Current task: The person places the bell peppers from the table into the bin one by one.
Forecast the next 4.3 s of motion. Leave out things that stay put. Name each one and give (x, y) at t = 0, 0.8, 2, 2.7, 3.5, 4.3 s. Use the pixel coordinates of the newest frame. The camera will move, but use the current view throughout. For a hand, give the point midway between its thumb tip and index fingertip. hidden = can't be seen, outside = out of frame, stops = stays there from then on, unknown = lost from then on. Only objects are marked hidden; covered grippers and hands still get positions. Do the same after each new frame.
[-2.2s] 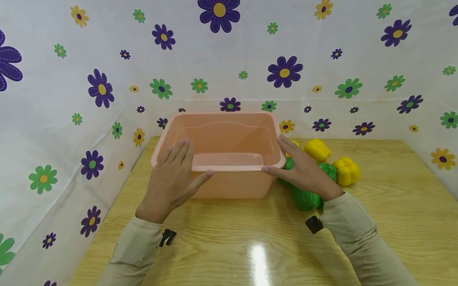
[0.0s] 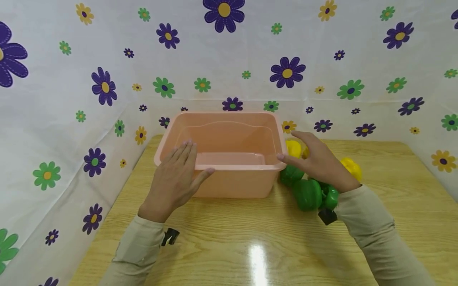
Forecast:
right hand: (274, 144) (318, 144) (338, 168) (333, 171) stops

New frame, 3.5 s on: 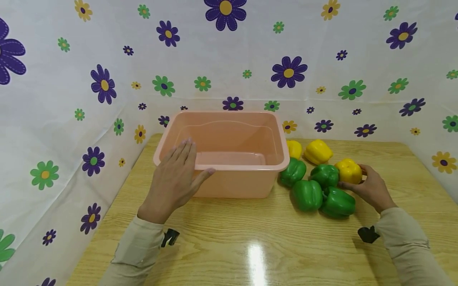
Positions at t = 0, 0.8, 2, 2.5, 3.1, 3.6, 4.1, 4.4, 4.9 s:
yellow bell pepper: (348, 172) (349, 172) (350, 172) (352, 169) (354, 163) (353, 154) (346, 147) (342, 143) (334, 140)
right hand: (333, 172) (333, 171) (334, 171) (337, 169) (337, 163) (336, 154) (330, 148) (326, 145) (320, 141)

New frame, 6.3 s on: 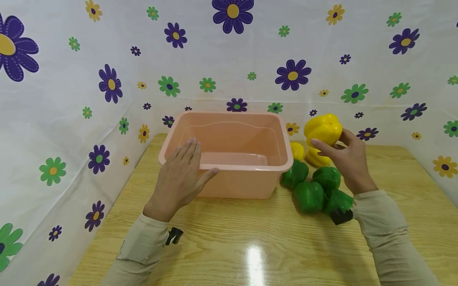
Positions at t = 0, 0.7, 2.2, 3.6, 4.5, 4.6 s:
yellow bell pepper: (323, 130) (316, 128) (304, 127) (297, 128) (293, 129) (292, 130)
right hand: (308, 134) (301, 131) (290, 130) (284, 129) (280, 131) (280, 131)

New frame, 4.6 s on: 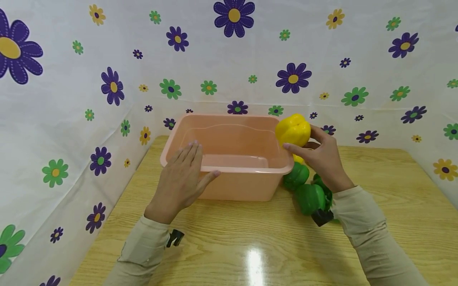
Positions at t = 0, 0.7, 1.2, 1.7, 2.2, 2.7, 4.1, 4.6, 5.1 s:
yellow bell pepper: (293, 132) (289, 133) (254, 159) stops
right hand: (281, 134) (279, 134) (287, 128) (296, 128) (312, 132) (327, 144) (327, 181) (325, 189) (324, 194)

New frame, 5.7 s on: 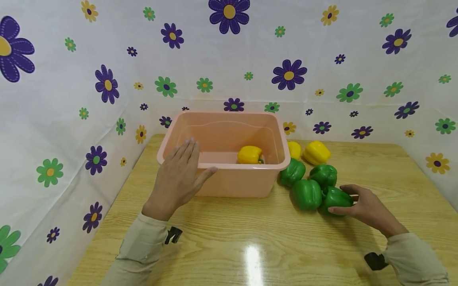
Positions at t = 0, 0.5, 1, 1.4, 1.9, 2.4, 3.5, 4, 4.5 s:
green bell pepper: (336, 202) (336, 202) (336, 202) (336, 202) (338, 203) (343, 194) (339, 174) (331, 167) (323, 157)
right hand: (320, 194) (320, 196) (320, 198) (322, 198) (324, 198) (328, 192) (324, 172) (317, 166) (309, 157)

